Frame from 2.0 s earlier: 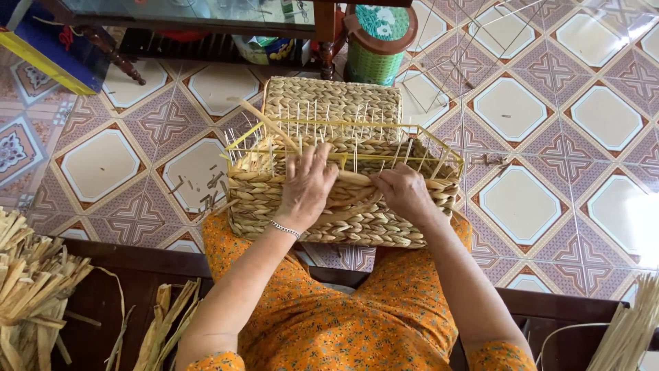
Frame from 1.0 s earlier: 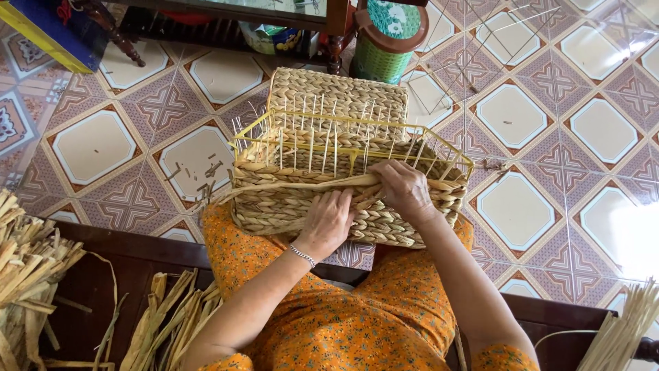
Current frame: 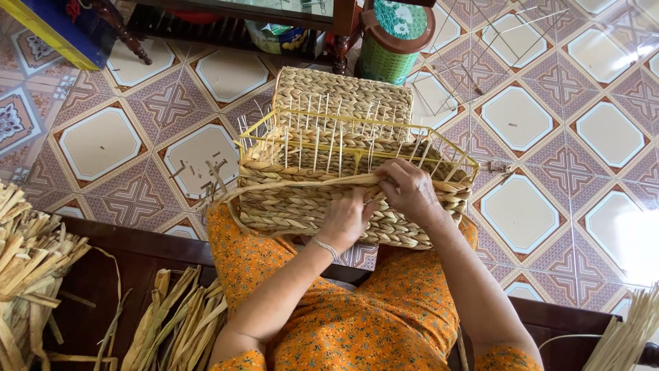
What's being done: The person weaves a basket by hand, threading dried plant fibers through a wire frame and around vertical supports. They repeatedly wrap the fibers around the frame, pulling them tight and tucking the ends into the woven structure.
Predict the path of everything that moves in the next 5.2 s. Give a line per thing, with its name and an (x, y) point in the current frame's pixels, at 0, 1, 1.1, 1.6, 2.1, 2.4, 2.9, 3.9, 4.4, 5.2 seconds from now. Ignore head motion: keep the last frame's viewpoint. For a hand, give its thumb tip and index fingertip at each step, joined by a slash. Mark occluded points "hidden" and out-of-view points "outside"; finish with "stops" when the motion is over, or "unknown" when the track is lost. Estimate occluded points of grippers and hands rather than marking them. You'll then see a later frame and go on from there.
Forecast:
long pale fiber strand: (304, 183) (309, 181) (308, 180) (319, 160) (318, 171) (316, 174) (308, 178) (287, 177) (310, 175) (391, 130)
left hand: (377, 201)/(363, 198) (380, 206)/(378, 201) (361, 183)/(362, 171) (371, 163)/(367, 168) (343, 168)/(356, 177) (375, 200)/(373, 204) (339, 171)/(356, 156) (273, 173)/(265, 163) (306, 171)/(297, 170) (352, 168)/(356, 171)
right hand: (382, 180)/(379, 171) (383, 173)/(386, 173) (384, 174)/(385, 175) (385, 178)/(383, 174) (375, 187)/(379, 170) (374, 176)/(375, 164) (368, 183)/(372, 177) (377, 162)/(375, 165) (361, 184)/(364, 177) (362, 179)/(365, 178)

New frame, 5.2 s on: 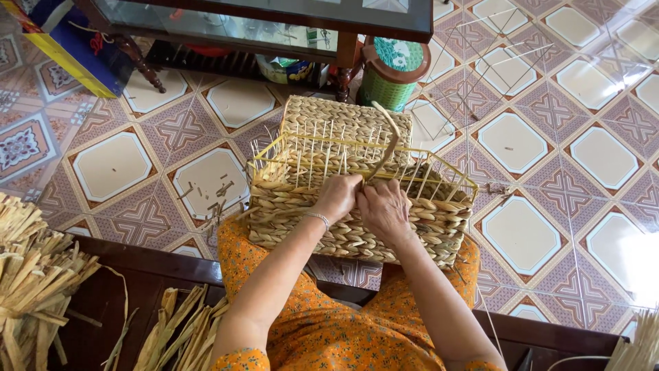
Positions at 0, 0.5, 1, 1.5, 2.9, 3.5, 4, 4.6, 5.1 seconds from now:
long pale fiber strand: (389, 149) (399, 179) (351, 191) (348, 189) (333, 193) (282, 197) (269, 203) (250, 188) (286, 197)
left hand: (352, 186)/(356, 188) (350, 187)/(354, 179) (343, 193)/(345, 190) (348, 191)/(343, 194) (320, 195)/(322, 204) (288, 194)/(290, 197) (317, 189)/(318, 185) (330, 191)/(329, 183) (332, 194)/(344, 198)
right hand: (362, 196)/(365, 195) (375, 195)/(375, 177) (373, 196)/(367, 189) (364, 203)/(365, 188) (448, 201)/(476, 188) (444, 198)/(460, 191) (353, 195)/(350, 190) (364, 191)/(362, 188) (360, 189)/(359, 183)

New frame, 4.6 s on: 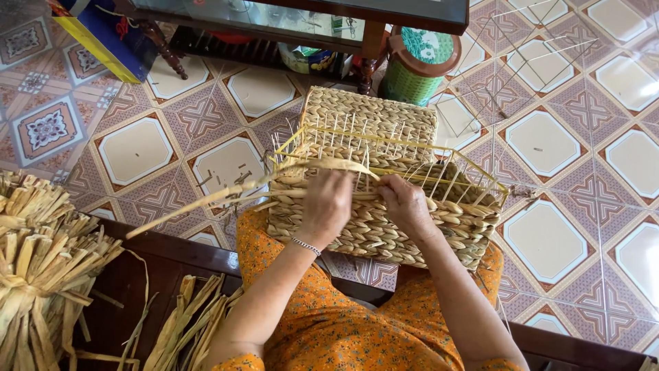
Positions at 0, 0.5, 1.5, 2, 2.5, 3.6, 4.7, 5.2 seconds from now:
long pale fiber strand: (268, 179) (303, 189) (312, 245) (350, 205) (332, 231) (296, 202) (310, 231) (292, 177)
left hand: (348, 185)/(347, 177) (350, 188)/(362, 192) (346, 221)/(342, 201) (356, 189)/(358, 183) (338, 186)/(346, 174) (356, 191)/(352, 187) (304, 199)/(305, 191) (323, 182)/(323, 176)
right hand: (382, 187)/(381, 184) (379, 184)/(377, 178) (369, 182)/(368, 177) (377, 185)/(373, 183) (365, 191)/(362, 190) (365, 183)/(363, 183) (351, 176)/(356, 181) (343, 185)/(342, 178)

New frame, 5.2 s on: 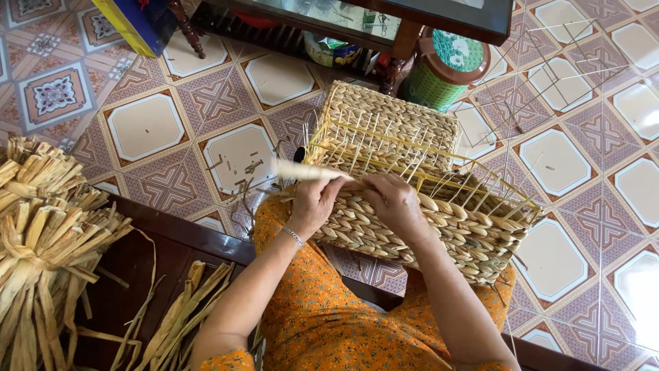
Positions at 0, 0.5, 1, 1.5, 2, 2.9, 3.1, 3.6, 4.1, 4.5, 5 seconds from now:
wire-framed woven basket: (414, 204) (416, 205) (421, 206) (404, 201) (419, 207) (443, 205) (441, 210) (436, 211) (419, 195) (417, 196) (413, 194)
long pale fiber strand: (314, 172) (368, 164) (340, 179) (329, 174) (344, 182) (358, 185) (352, 192) (334, 191) (342, 172) stops
small loose bunch of dried fibers: (183, 314) (183, 314) (183, 314) (183, 314) (183, 314) (183, 314) (183, 314) (183, 314) (183, 314) (183, 314) (134, 368)
left hand: (345, 181)/(346, 174) (364, 188)/(362, 189) (333, 177)/(319, 170) (316, 171)/(294, 169) (321, 183)/(303, 190) (329, 185)/(322, 183) (329, 192)/(319, 192) (244, 216)/(241, 215) (211, 259)/(212, 257) (204, 259)/(204, 245) (263, 325)/(255, 281)
right hand: (366, 185)/(365, 178) (380, 178)/(381, 177) (388, 194)/(383, 183) (504, 247)/(514, 239) (520, 223)/(545, 209) (405, 205)/(410, 190) (387, 185)/(389, 182) (389, 182)/(390, 176) (395, 167)/(395, 163) stops

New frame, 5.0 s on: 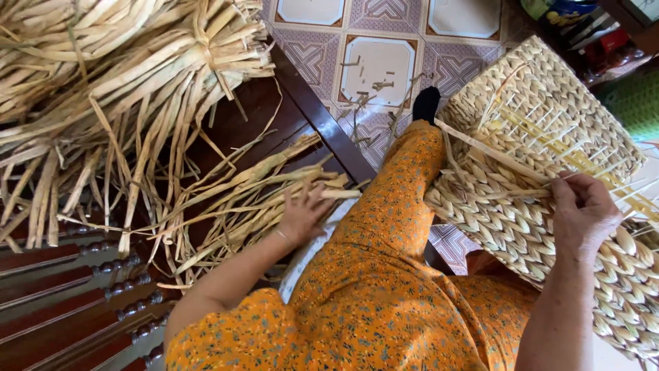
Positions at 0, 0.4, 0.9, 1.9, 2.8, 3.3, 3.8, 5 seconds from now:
wire-framed woven basket: (556, 222) (562, 222) (569, 231) (602, 251) (599, 241) (594, 237) (586, 237) (592, 240)
long pale fiber strand: (492, 153) (497, 153) (496, 161) (493, 156) (508, 166) (489, 157) (489, 156) (478, 148)
thin brownish fiber strand: (329, 193) (306, 150) (368, 155) (484, 212) (452, 141) (424, 146) (431, 146) (442, 152)
small loose bunch of dried fibers: (252, 204) (239, 178) (260, 165) stops
left hand: (323, 237)/(337, 198) (291, 167)/(299, 157) (363, 171)/(366, 163) (466, 227)/(475, 212) (480, 148)/(474, 147) (504, 164)/(505, 159) (519, 170)/(523, 164) (458, 190)/(452, 183)
right hand: (561, 184)/(564, 182) (564, 184)/(567, 183) (575, 196)/(587, 187) (519, 222)/(520, 220) (555, 205)/(559, 196) (491, 170)/(511, 154) (551, 194)/(565, 186) (540, 177)/(531, 172)

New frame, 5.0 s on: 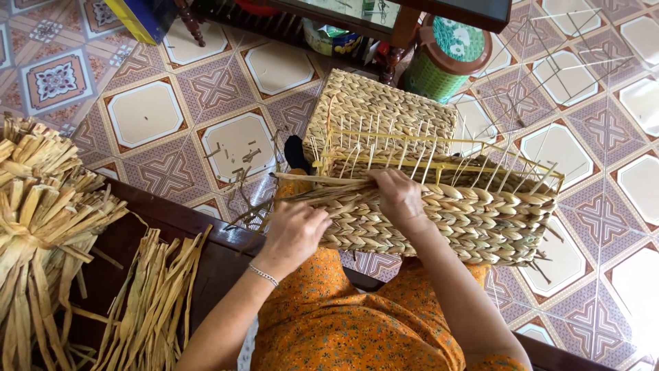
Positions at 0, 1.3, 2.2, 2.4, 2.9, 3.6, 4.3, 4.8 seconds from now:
long pale fiber strand: (324, 179) (342, 189) (320, 196) (322, 197) (322, 190) (321, 175) (345, 224) (344, 225)
thin brownish fiber strand: (299, 199) (300, 188) (291, 183) (295, 183) (301, 179) (324, 147) (303, 160) (301, 176)
left hand: (329, 221)/(321, 218) (329, 182)/(326, 165) (338, 261)/(343, 252) (350, 249)/(356, 237) (339, 196)/(343, 195) (353, 176)/(353, 180) (338, 178)/(349, 187) (317, 177)/(325, 166)
right hand: (378, 175)/(371, 176) (368, 180)/(370, 182) (369, 171)/(363, 173) (368, 173)/(364, 176) (369, 183)/(362, 178) (370, 180)/(365, 177) (366, 176)/(364, 171) (358, 177)/(364, 180)

